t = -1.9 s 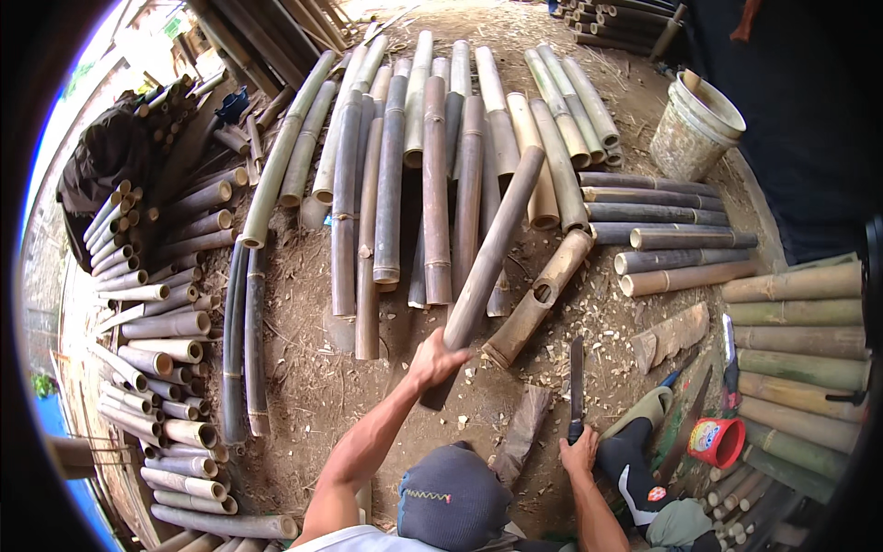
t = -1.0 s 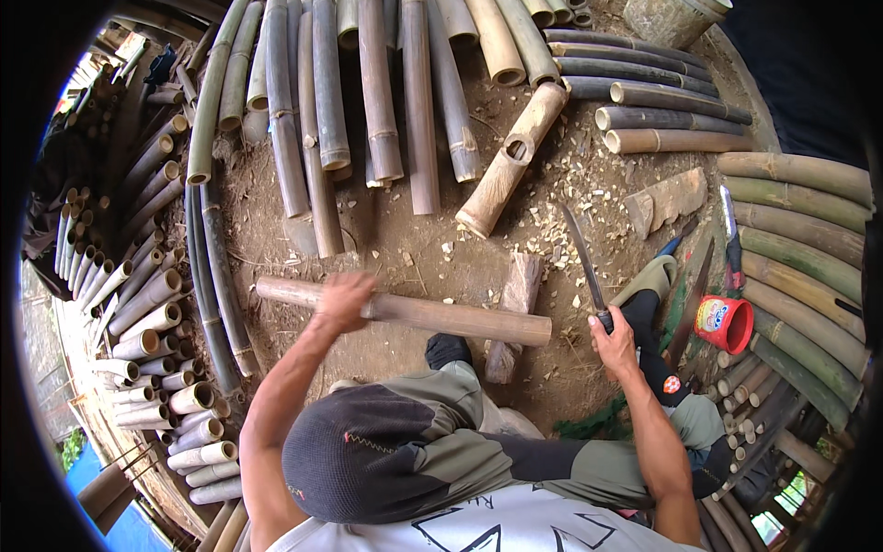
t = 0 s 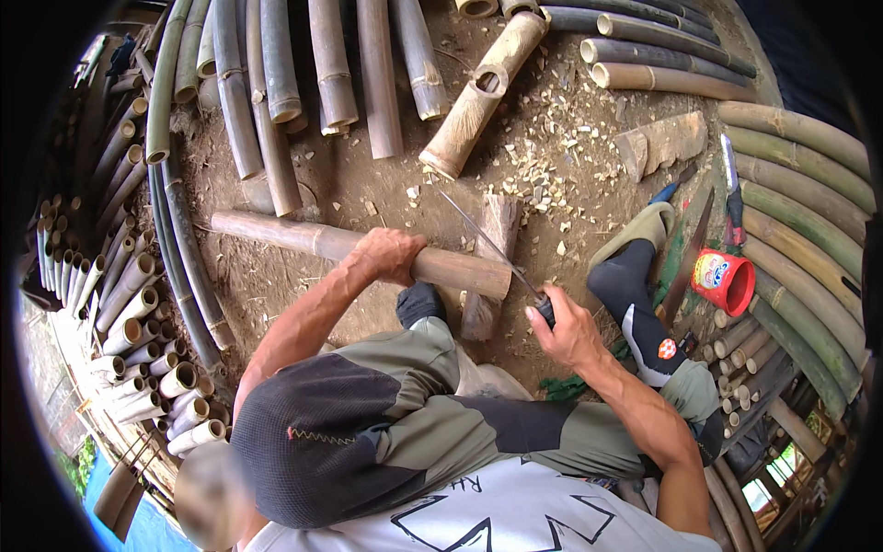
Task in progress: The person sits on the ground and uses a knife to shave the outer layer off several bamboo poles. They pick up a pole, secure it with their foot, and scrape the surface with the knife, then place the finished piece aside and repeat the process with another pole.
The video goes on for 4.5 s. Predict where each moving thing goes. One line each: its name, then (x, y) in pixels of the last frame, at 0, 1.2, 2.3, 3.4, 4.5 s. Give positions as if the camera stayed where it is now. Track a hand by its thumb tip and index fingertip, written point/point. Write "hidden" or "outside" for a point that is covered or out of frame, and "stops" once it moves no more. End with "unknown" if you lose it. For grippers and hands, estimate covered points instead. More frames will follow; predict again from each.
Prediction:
long knife with dark handle: (497, 253) (488, 209) (490, 210) (504, 206) (527, 277)
left hand: (407, 279)/(413, 251) (411, 275)/(418, 247) (387, 266)/(398, 240) (395, 259)/(398, 242) (391, 268)/(397, 246)

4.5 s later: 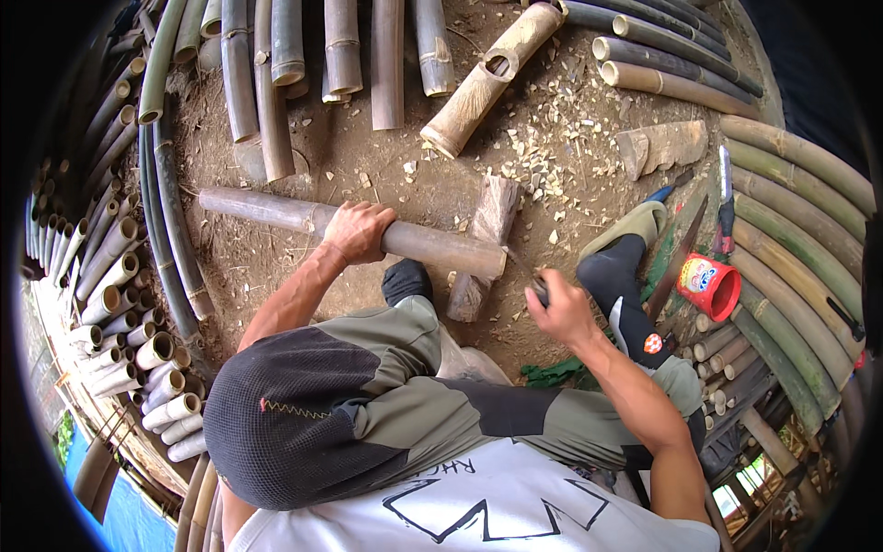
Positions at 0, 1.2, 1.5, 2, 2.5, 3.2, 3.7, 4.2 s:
long knife with dark handle: (517, 262) (507, 242) (497, 233) (480, 213) (528, 198) (497, 192) (533, 243) (490, 218)

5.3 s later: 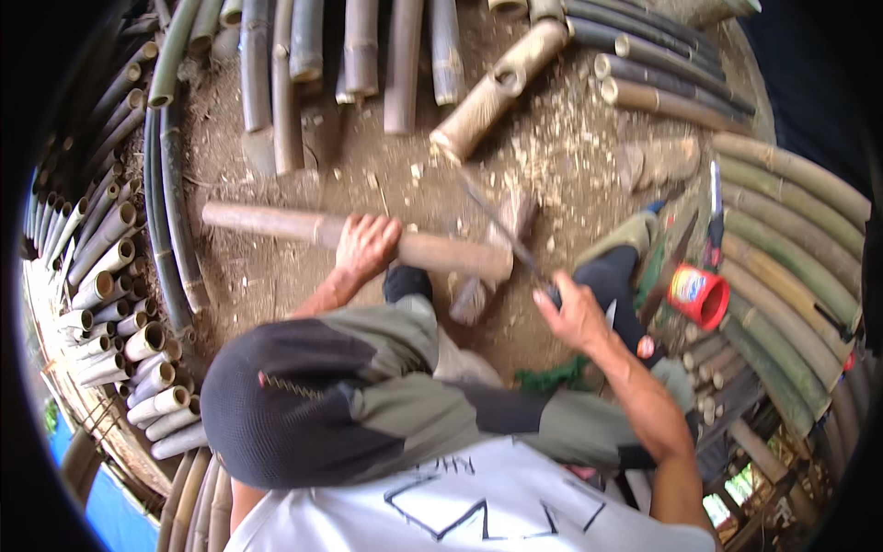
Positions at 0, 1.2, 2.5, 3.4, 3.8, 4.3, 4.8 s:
brown bamboo pole: (356, 236) (484, 206) (496, 252) (480, 252) (472, 251) (470, 244) (465, 240)
long knife with dark handle: (505, 232) (647, 199) (532, 158) (434, 248) (513, 175) (509, 144) (498, 150)
left hand: (391, 253)/(395, 235) (499, 189)/(501, 216) (448, 297)/(471, 319) (433, 286)/(471, 315) (425, 272)/(468, 309) (419, 270)/(465, 303) (410, 265)/(460, 296)
right hand: (538, 296)/(552, 287) (612, 265)/(623, 260) (548, 226)/(558, 231) (509, 257)/(523, 262) (526, 226)/(539, 234) (528, 209)/(539, 215) (521, 211)/(532, 220)

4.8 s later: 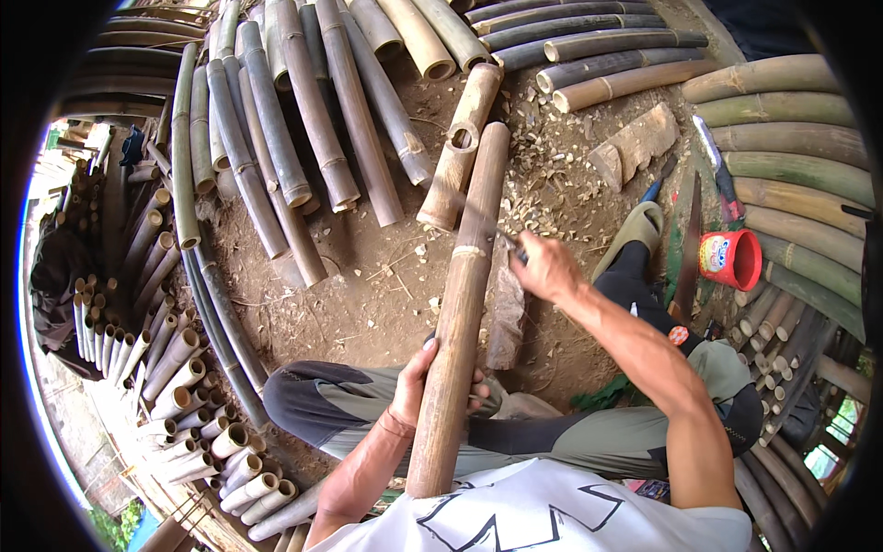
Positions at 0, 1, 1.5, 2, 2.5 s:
long knife with dark handle: (472, 211) (477, 238) (472, 250) (432, 305) (418, 315)
right hand: (512, 256)/(525, 260) (504, 260)/(516, 262) (506, 265)/(518, 264) (496, 284)/(506, 281) (488, 297)/(501, 293)

